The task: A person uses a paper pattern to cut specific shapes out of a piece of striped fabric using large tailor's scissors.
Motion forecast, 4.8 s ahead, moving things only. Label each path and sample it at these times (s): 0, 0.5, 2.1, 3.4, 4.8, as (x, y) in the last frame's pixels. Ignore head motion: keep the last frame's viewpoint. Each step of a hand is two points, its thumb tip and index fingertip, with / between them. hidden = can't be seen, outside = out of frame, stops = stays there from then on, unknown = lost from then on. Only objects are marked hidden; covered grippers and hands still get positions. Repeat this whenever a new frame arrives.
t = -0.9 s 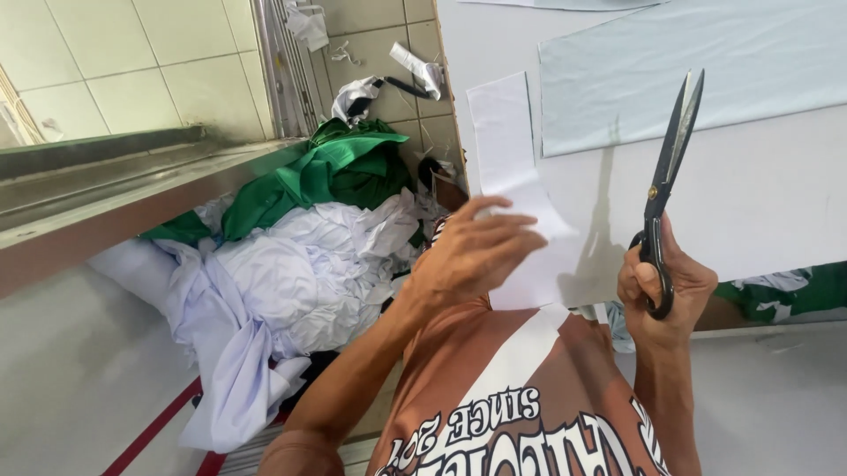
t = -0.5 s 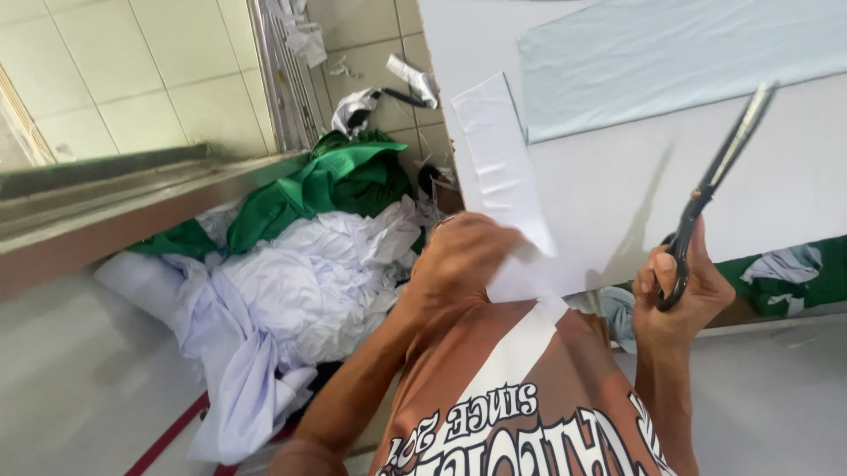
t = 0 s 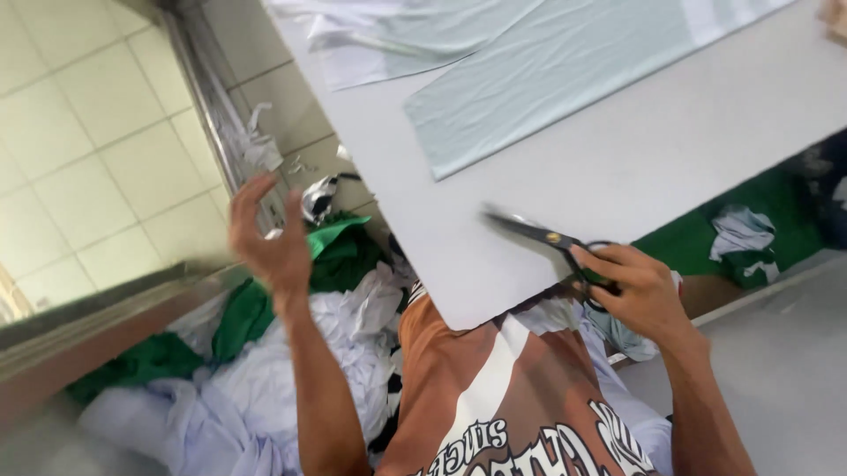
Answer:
black tailor's scissors: (556, 239) (587, 187) (651, 108) (736, 123) (752, 127)
white and pale green fabric remnant: (397, 33) outside hidden hidden hidden
brown paper pattern: (835, 19) (835, 19) (835, 19) (835, 19) outside
left hand: (294, 188)/(276, 181) outside (453, 340)/(465, 334) (439, 356)/(434, 356) (816, 144)/(807, 111)
right hand: (583, 281)/(575, 249) (626, 208)/(608, 182) (665, 118)/(684, 98) (811, 102)/(819, 68) outside

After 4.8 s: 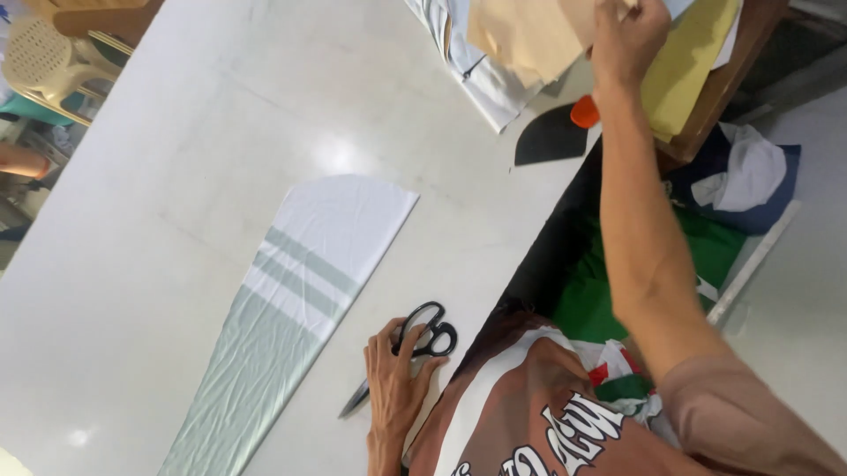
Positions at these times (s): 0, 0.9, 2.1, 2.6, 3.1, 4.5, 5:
black tailor's scissors: (394, 360) (332, 86) hidden hidden hidden hidden (431, 184)
brown paper pattern: (536, 33) outside hidden hidden hidden hidden hidden
green fabric with white edges: (626, 391) (626, 391) (626, 391) (635, 391) (639, 403) (666, 318) (708, 328)
left hand: (444, 354)/(425, 329) (354, 52)/(328, 56) (507, 366)/(501, 365) unknown
right hand: (603, 2)/(610, 5) (618, 332)/(625, 332) (567, 417)/(559, 419) (600, 403)/(611, 408) (568, 455)/(584, 437) (782, 364)/(804, 392) outside/(773, 381)

